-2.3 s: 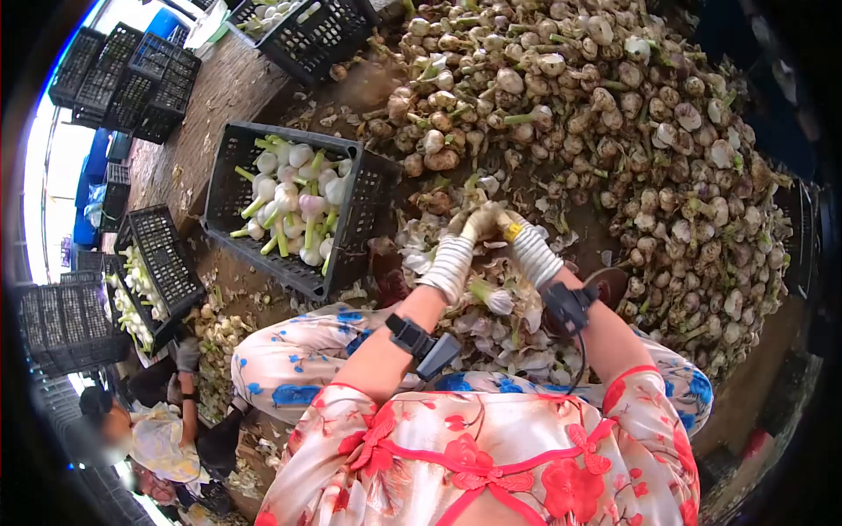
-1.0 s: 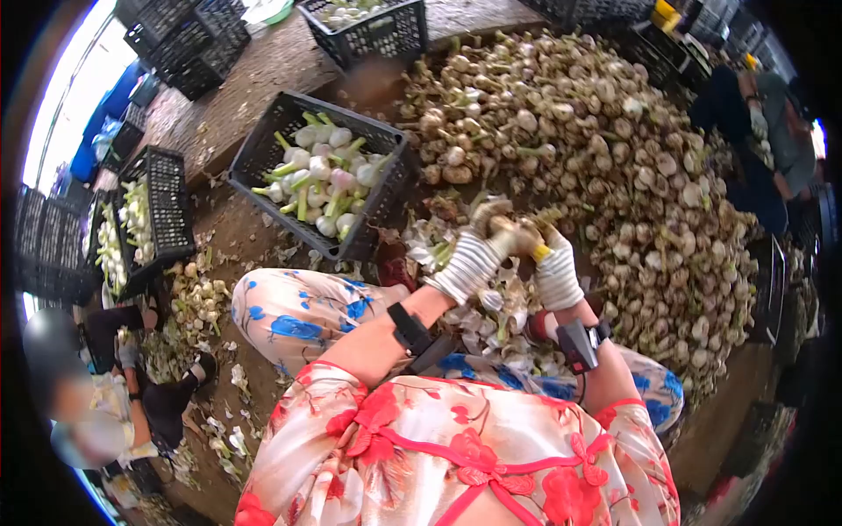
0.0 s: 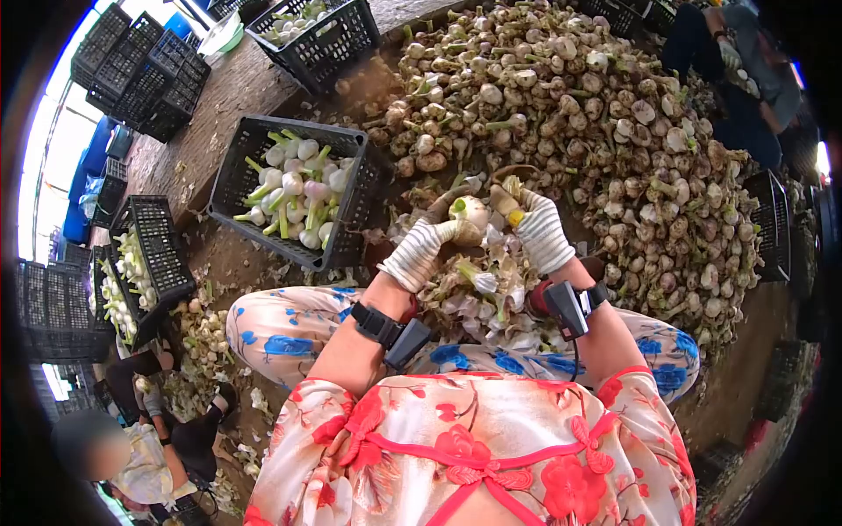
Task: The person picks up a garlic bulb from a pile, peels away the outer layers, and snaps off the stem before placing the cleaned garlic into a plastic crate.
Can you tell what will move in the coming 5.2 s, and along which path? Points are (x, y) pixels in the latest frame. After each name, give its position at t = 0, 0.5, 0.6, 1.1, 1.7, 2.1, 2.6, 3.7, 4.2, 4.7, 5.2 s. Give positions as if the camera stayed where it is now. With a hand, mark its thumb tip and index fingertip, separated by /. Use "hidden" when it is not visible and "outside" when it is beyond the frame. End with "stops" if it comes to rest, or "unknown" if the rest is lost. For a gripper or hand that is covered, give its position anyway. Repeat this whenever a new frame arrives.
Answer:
garlic bulb with green stem: (470, 214) (467, 218) (468, 219) (455, 215) (476, 232) (475, 226) (461, 214) (456, 217) (452, 217) (444, 207) (445, 240)
left hand: (470, 226)/(472, 195) (464, 222)/(473, 205) (472, 226)/(478, 207) (448, 216)/(458, 195) (479, 226)/(483, 216) (459, 214)/(476, 216) (462, 212)/(460, 190) (457, 225)/(454, 187) (458, 210)/(452, 196) (431, 195)/(434, 188) (440, 214)/(449, 218)
right hand: (497, 205)/(494, 194) (494, 197)/(485, 207) (488, 217)/(493, 215) (501, 201)/(495, 197) (489, 215)/(486, 219) (499, 216)/(488, 217) (497, 209)/(488, 208) (483, 211)/(482, 187) (470, 228)/(468, 215) (492, 244)/(488, 240) (511, 238)/(519, 235)

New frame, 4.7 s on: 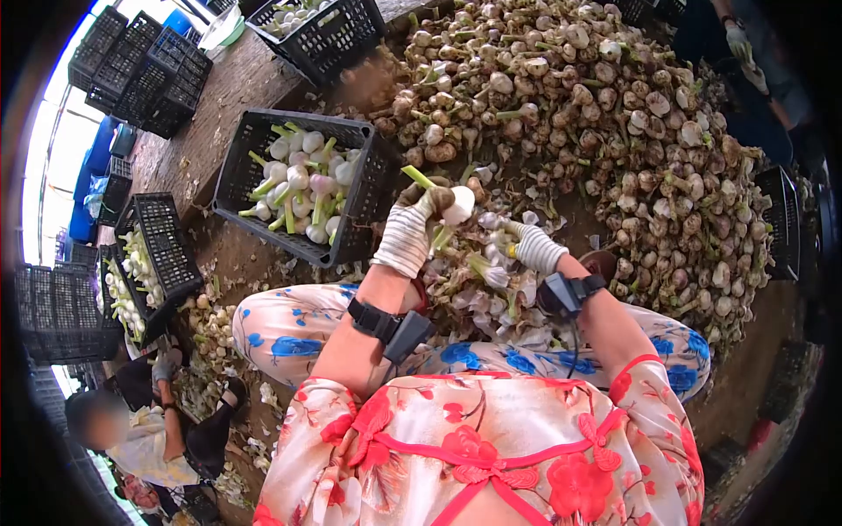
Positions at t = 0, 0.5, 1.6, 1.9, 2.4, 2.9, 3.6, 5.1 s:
garlic bulb with green stem: (455, 204) (456, 236) hidden hidden hidden hidden hidden hidden
garlic bulb with green stem: hidden hidden hidden (471, 183) (493, 209) (478, 211) (513, 248) (296, 182)
left hand: (441, 191)/(444, 183) (450, 208)/(459, 213) (431, 179)/(419, 171) (476, 185)/(454, 155) (504, 216)/(494, 184) (457, 183)/(500, 193) (521, 266)/(525, 228) (298, 174)/(333, 162)
right hand: (503, 239)/(499, 234) (523, 233)/(531, 229) (473, 174)/(466, 169) (486, 149)/(476, 158) (519, 185)/(508, 185) (516, 195)/(507, 196) (540, 184)/(534, 178) (528, 210)/(526, 202)

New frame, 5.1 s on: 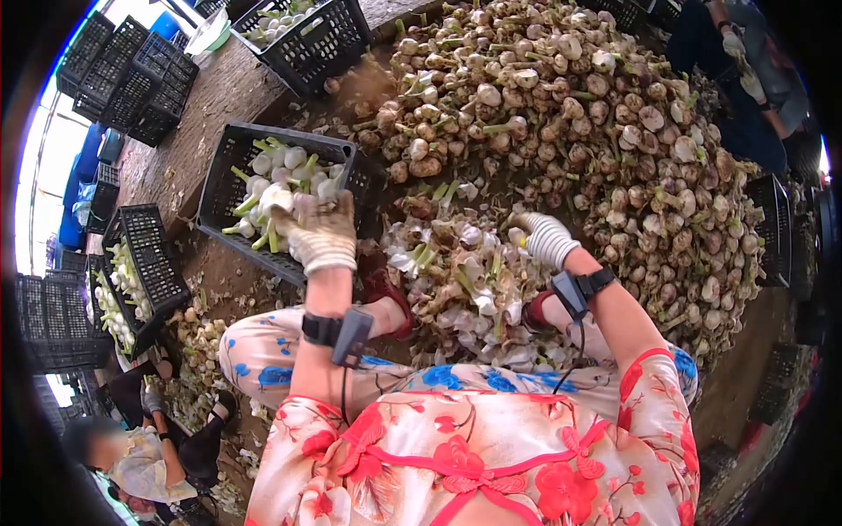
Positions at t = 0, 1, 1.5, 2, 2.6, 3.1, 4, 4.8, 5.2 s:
garlic bulb with green stem: (278, 201) (299, 255) stops
garlic bulb with green stem: hidden (426, 196) (444, 259) (427, 249) (442, 245) (447, 258) (442, 240) (424, 241) (419, 242)
left hand: (275, 204)/(311, 188) (445, 206)/(416, 180) (426, 222)/(444, 242) (425, 241)/(442, 240) (454, 253)/(448, 211) (467, 274)/(459, 225) (464, 255)/(432, 211) (427, 229)/(426, 214) (395, 226)/(426, 212)
right hand: (514, 233)/(512, 224) (448, 180)/(441, 185) (460, 229)/(457, 235) (463, 228)/(457, 233) (465, 243)/(463, 236) (477, 245)/(467, 234) (480, 222)/(470, 213) (468, 246)/(459, 236) (478, 249)/(479, 228)

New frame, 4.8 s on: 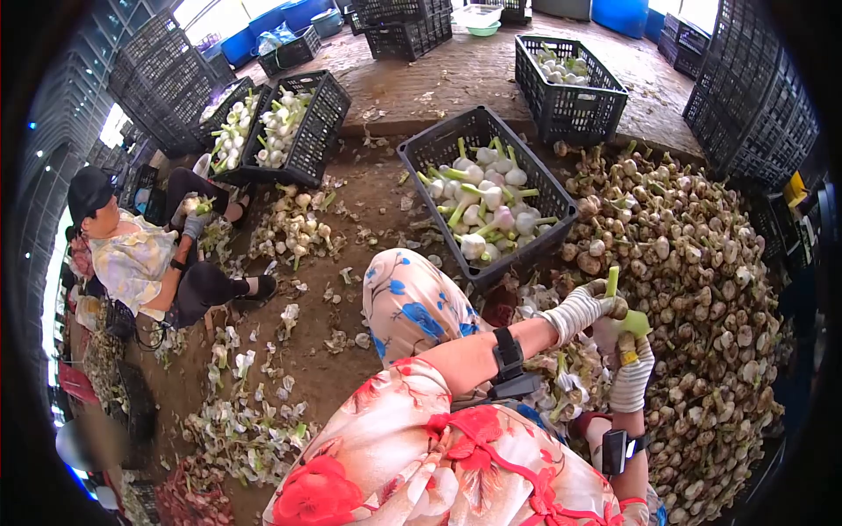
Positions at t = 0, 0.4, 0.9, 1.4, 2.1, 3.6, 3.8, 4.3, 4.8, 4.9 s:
garlic bulb with green stem: (608, 310) (617, 308) (618, 331) (611, 308) hidden hidden hidden hidden hidden hidden
garlic bulb with green stem: hidden hidden hidden hidden hidden hidden (667, 322) (653, 310) (638, 343) (638, 345)
left hand: (622, 304)/(623, 295) (622, 287)/(627, 293) (629, 319)/(631, 317) (615, 275)/(620, 290) (567, 243)/(571, 246) (607, 324)/(608, 328) (607, 324)/(606, 324) (648, 287)/(646, 291) (649, 307)/(660, 349) (652, 315)/(659, 349)
right hand: (631, 332)/(626, 323) (626, 340)/(627, 329) (635, 333)/(635, 336) (597, 364)/(598, 361) (638, 352)/(640, 358) (670, 323)/(684, 324) (663, 317)/(670, 316) (672, 303)/(662, 297) (653, 346)/(651, 341) (654, 349)/(651, 344)

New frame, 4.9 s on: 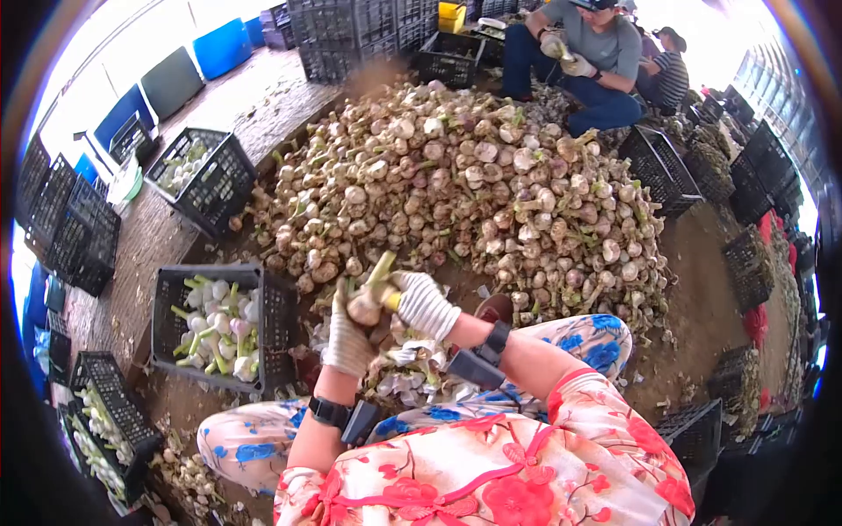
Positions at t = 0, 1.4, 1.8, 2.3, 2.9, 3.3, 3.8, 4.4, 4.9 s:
garlic bulb with green stem: (364, 305) (343, 312) (334, 300) (347, 333) hidden hidden hidden hidden hidden
small garlic bulb with green stem: hidden hidden hidden hidden (365, 293) (321, 286) (329, 293) (345, 306) (340, 305)
left hand: (340, 281)/(382, 285) (339, 300)/(337, 292) (310, 295)/(326, 282) (325, 317)/(339, 316) (235, 262)/(246, 262) (324, 278)/(323, 277) (344, 296)/(323, 281) (342, 301)/(338, 291) (333, 298)/(336, 284)
right hand: (381, 290)/(379, 286) (365, 313)/(361, 310) (397, 325)/(389, 313) (412, 310)/(416, 305) (363, 291)/(382, 287) (329, 293)/(330, 275) (338, 273)/(335, 279) (362, 289)/(357, 282) (354, 298)/(345, 299)

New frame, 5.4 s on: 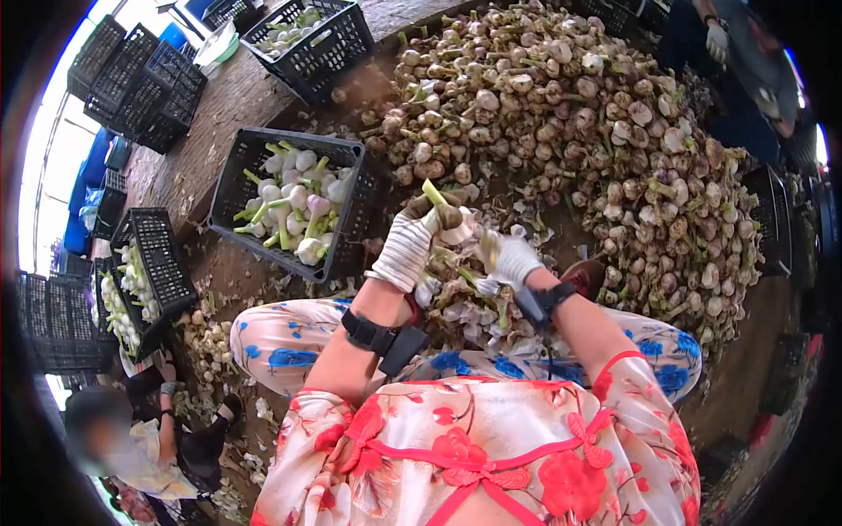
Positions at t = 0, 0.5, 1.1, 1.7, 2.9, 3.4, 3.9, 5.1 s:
small garlic bulb with green stem: (455, 225) (462, 224) (447, 197) (461, 211) (451, 199) hidden hidden hidden
garlic bulb with brown skin: hidden hidden hidden hidden hidden (410, 206) (413, 220) (462, 186)
left hand: (449, 210)/(454, 202) (456, 208)/(460, 199) (432, 184)/(440, 190) (442, 191)/(444, 195) (428, 179)/(445, 189) (407, 199)/(426, 209) (416, 212)/(420, 215) (447, 196)/(455, 187)
right hand: (489, 262)/(489, 253) (488, 218)/(492, 213) (480, 224)/(488, 221) (482, 215)/(489, 219) (493, 220)/(506, 220) (496, 223)/(492, 222) (504, 77)/(499, 92) (470, 180)/(462, 182)

